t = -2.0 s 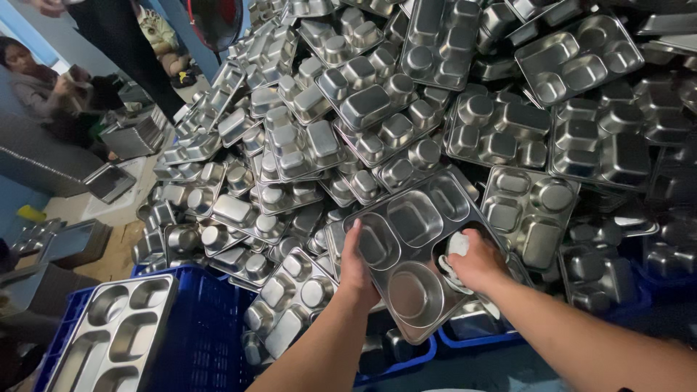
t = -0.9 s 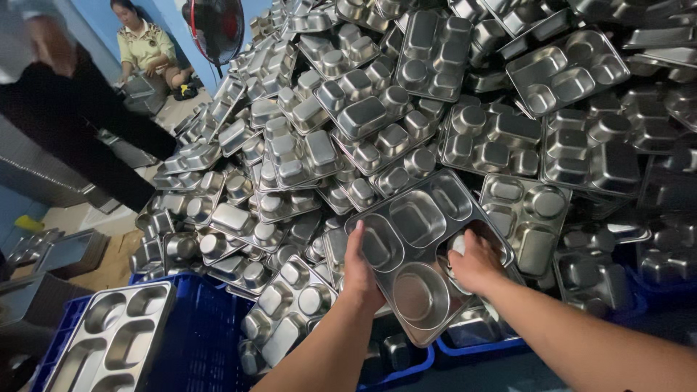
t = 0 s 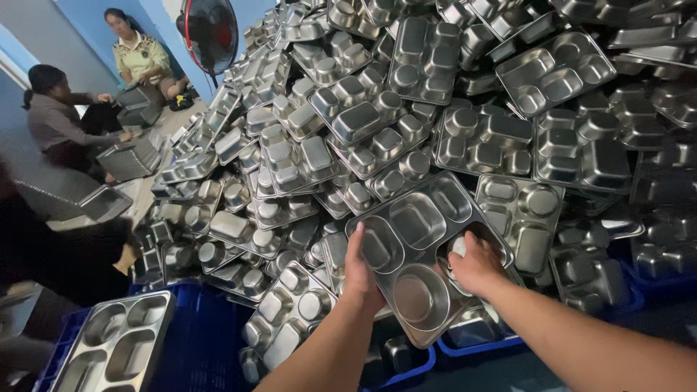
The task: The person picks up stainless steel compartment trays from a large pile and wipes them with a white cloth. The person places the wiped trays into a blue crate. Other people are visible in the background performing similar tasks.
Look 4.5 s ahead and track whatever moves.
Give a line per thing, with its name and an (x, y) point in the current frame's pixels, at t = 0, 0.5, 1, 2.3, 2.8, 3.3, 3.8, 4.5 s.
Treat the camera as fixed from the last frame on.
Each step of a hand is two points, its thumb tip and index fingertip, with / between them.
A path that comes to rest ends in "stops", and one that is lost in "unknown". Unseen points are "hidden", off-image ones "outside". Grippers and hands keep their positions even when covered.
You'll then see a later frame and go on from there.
stainless steel compartment tray: (428, 253) (430, 252) (430, 256) (427, 251) (429, 262) (427, 255) (405, 235) (415, 227)
white cloth: (457, 252) (459, 251) (458, 255) (445, 205) (403, 255) (392, 237) (423, 259) (447, 209)
left hand: (358, 224)/(392, 224) (360, 224)/(391, 224) (361, 225)/(393, 229) (355, 220)/(389, 222) (362, 226)/(397, 233) (351, 224)/(381, 232) (332, 214)/(363, 213) (326, 213)/(355, 206)
right hand: (453, 255)/(469, 232) (455, 255)/(469, 237) (454, 259)/(471, 236) (435, 226)/(452, 183) (393, 239)/(393, 220) (356, 291)/(362, 243) (396, 292)/(387, 269) (439, 218)/(460, 212)

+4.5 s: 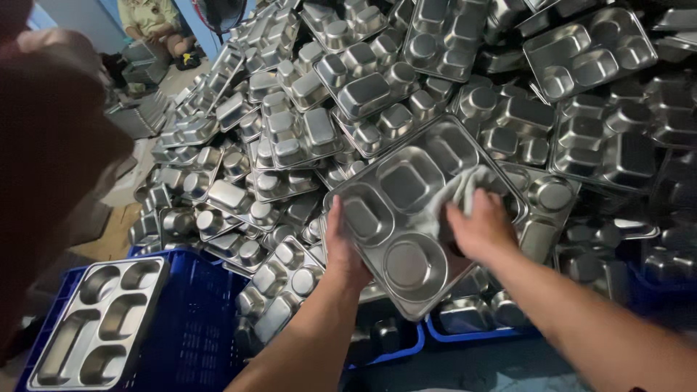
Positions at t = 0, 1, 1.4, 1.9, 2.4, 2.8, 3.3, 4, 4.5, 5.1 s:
stainless steel compartment tray: (425, 216) (413, 226) (386, 208) (385, 230) (388, 234) (404, 226) (390, 207) (388, 215) (394, 214) (398, 200)
white cloth: (457, 196) (432, 250) (476, 237) (401, 196) (376, 208) (449, 176) (426, 259) (492, 149) (443, 191) (442, 177)
left hand: (333, 201)/(362, 194) (406, 223)/(399, 198) (311, 219)/(334, 226) (359, 207)/(376, 217) (355, 204)/(376, 210) (381, 204)/(388, 226) (423, 235)/(409, 237) (325, 216)/(348, 218) (331, 218)/(350, 219) (338, 186)/(350, 186)
right hand: (450, 205)/(471, 199) (402, 207)/(393, 206) (463, 213)/(449, 214) (405, 219)/(411, 187) (398, 234)/(380, 200) (449, 186)/(450, 180) (420, 198)/(421, 204) (474, 175)/(492, 173) (426, 226)/(432, 197) (401, 219)/(431, 169)

